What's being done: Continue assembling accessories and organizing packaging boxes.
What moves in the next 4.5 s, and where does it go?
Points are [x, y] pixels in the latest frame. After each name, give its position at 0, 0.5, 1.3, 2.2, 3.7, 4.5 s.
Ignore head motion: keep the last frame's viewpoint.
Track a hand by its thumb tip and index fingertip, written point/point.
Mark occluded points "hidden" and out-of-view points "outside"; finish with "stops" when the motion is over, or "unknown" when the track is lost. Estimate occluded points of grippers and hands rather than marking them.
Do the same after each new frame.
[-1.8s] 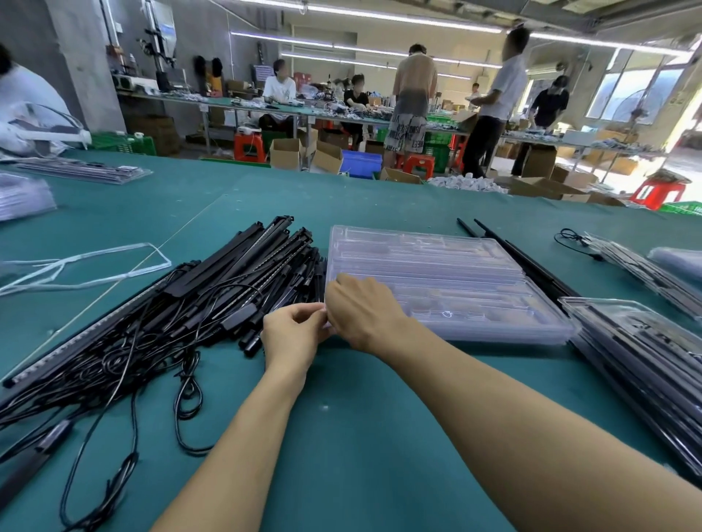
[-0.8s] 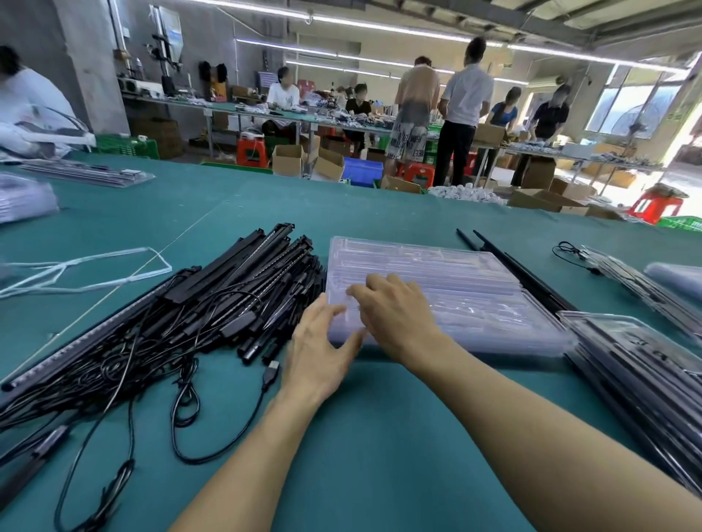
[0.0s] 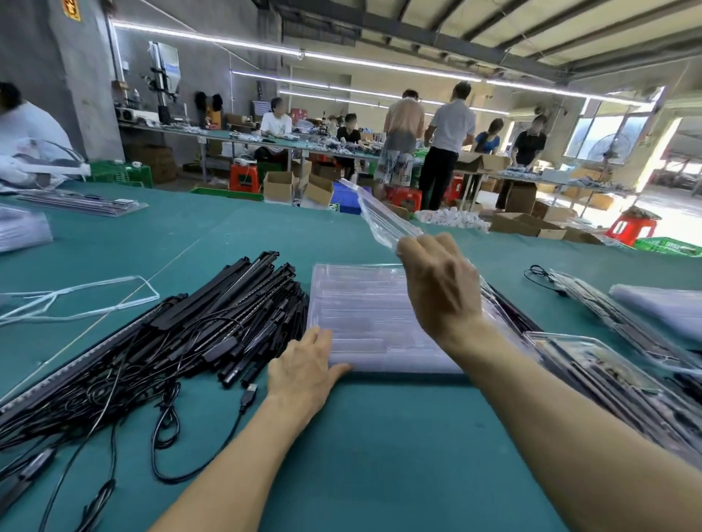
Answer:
clear plastic clamshell tray: [428, 263] [437, 252] [414, 310] [451, 237] [386, 416] [387, 416]
left hand: [351, 360]/[323, 342] [349, 356]/[326, 340] [370, 371]/[331, 328] [395, 362]/[417, 337] [251, 368]/[232, 398] [371, 413]/[324, 347]
right hand: [416, 255]/[411, 258] [406, 261]/[403, 266] [485, 318]/[467, 300] [562, 265]/[554, 270] [493, 482]/[494, 478] [426, 414]/[433, 407]

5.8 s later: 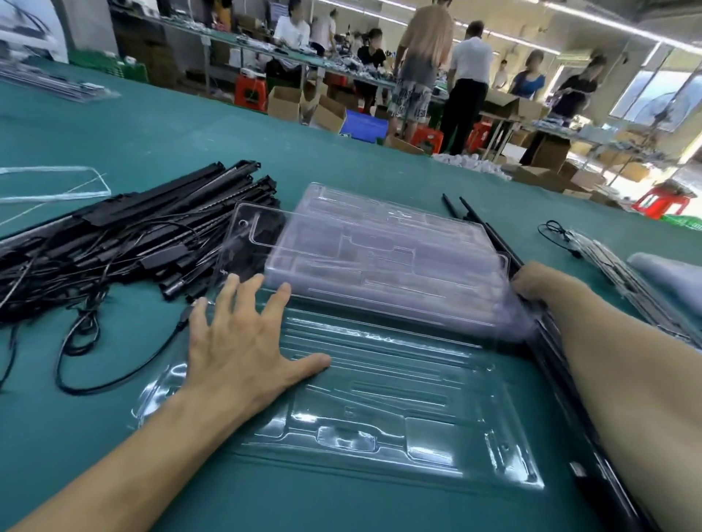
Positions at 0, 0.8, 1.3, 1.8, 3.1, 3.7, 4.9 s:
clear plastic clamshell tray: [356, 356] [358, 356] [360, 357] [360, 357] [346, 376] [364, 382] [358, 376]
long black rod: hidden hidden [512, 235] [449, 172] [354, 355] [358, 388] [348, 375]
left hand: [333, 356]/[283, 279] [334, 355]/[285, 278] [332, 354]/[284, 278] [322, 348]/[276, 277] [270, 334]/[222, 279] [274, 341]/[229, 289] [206, 273]/[178, 270]
right hand: [518, 292]/[518, 301] [532, 307]/[529, 306] [552, 247]/[559, 252] [592, 190]/[572, 196] [446, 325]/[455, 340] [405, 372]/[414, 377] [405, 361]/[414, 379]

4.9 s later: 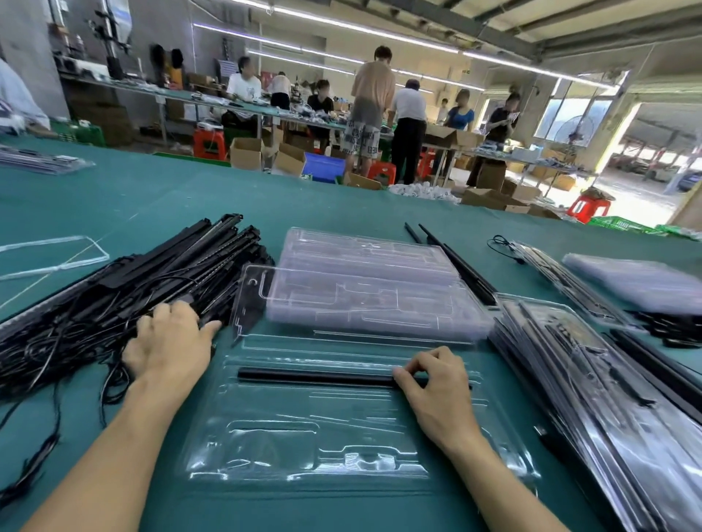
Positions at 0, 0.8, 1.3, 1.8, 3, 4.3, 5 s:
clear plastic clamshell tray: [356, 384] [356, 384] [353, 380] [352, 369] [347, 374] stops
short black pointed stake: hidden [356, 356] [414, 342] [397, 395] [403, 396] stops
black LED bar lamp with USB cable: hidden hidden hidden hidden [152, 263] [163, 263] [264, 166]
left hand: [214, 317]/[187, 318] [374, 372]/[356, 369] [369, 453]/[364, 368] [367, 433]/[351, 350] [175, 277]/[164, 263] [184, 277]/[150, 274] [231, 236]/[221, 251]
right hand: [393, 367]/[402, 380] [372, 389]/[365, 377] [421, 361]/[415, 354] [411, 400]/[401, 398] [403, 397]/[399, 389] stops

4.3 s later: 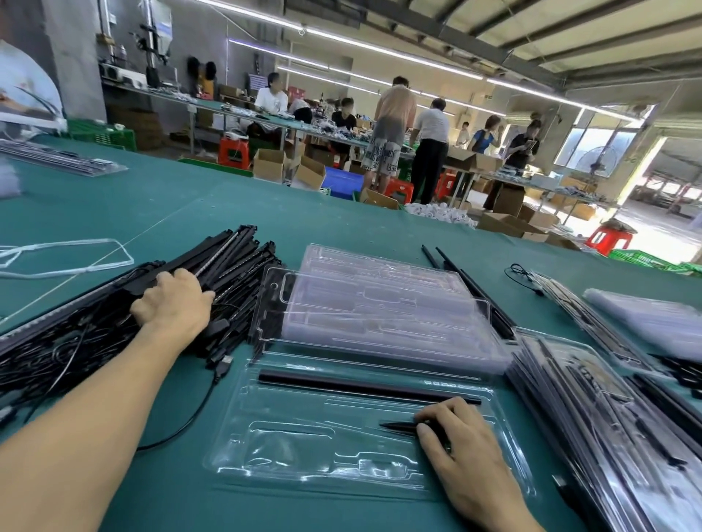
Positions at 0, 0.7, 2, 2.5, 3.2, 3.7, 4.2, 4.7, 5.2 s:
short black pointed stake: [417, 429] [418, 430] [419, 466] stops
black LED bar lamp with USB cable: [186, 272] [295, 188] [515, 274] [427, 314] [316, 290] [267, 303] [316, 246] [348, 253] [303, 275]
left hand: [205, 288]/[173, 282] [258, 254]/[246, 267] [237, 329]/[219, 329] [239, 313]/[229, 331] [232, 350]/[213, 332] [203, 360]/[209, 350] [248, 346]/[184, 362] [219, 318]/[195, 361] [192, 334]/[184, 323]
right hand: [419, 428]/[413, 422] [418, 425]/[411, 420] [481, 240]/[467, 241] [388, 299]/[375, 299] [296, 296]/[298, 310] [242, 319]/[246, 325] [294, 226]/[291, 233] [317, 245]/[317, 254] [251, 267]/[253, 277]

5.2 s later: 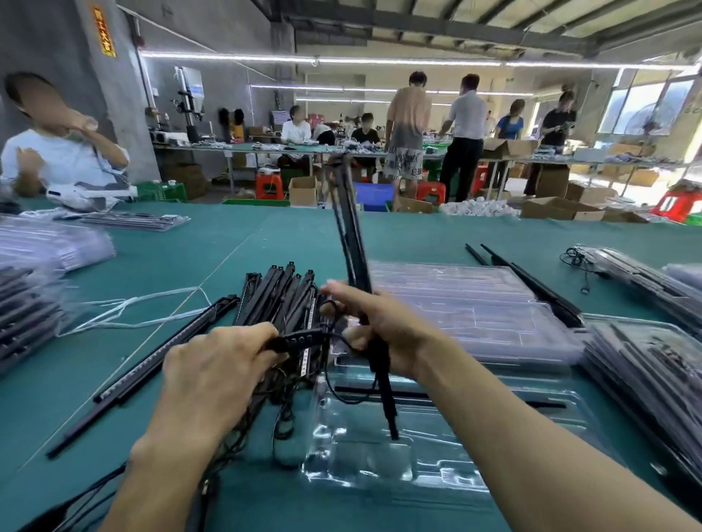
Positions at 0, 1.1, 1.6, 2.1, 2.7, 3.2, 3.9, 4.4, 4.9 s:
black LED bar lamp with USB cable: [364, 291] [422, 284] [325, 338] [305, 354] [280, 335] [325, 304] [368, 297] [294, 316] [450, 215]
left hand: [278, 354]/[272, 345] [300, 382]/[284, 377] [293, 369]/[279, 367] [285, 411]/[294, 390] [290, 410]/[287, 407] [278, 383]/[273, 372] [285, 384]/[285, 369] [342, 405]/[338, 404] [300, 396]/[293, 412]
right hand: [320, 290]/[322, 298] [387, 306]/[403, 300] [285, 358]/[292, 351] [291, 375]/[286, 376] [291, 349]/[285, 345] [309, 316]/[311, 318] [336, 305]/[346, 304] [289, 348]/[301, 343] [412, 203]/[412, 209]

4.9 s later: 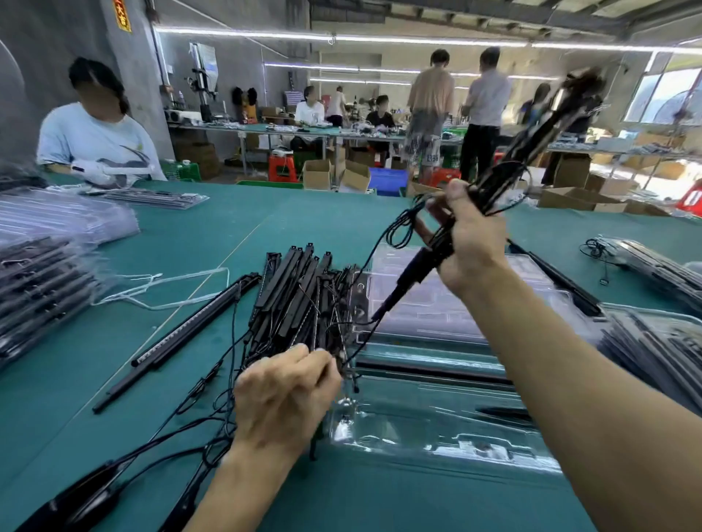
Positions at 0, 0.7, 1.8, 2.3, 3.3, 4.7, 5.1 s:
black LED bar lamp with USB cable: [483, 197] [621, 243] [581, 291] [539, 284] [521, 310] [432, 337] [429, 328]
left hand: [328, 366]/[323, 381] [230, 346]/[231, 343] [427, 403]/[415, 373] [393, 348]/[414, 356] [431, 343]/[439, 350] [349, 316]/[362, 315] [332, 313]/[338, 312]
right hand: [444, 185]/[444, 190] [610, 189]/[629, 206] [578, 255]/[561, 262] [555, 251]/[536, 247] [493, 311]/[493, 314] [568, 407]/[565, 410] [560, 357]/[542, 349]

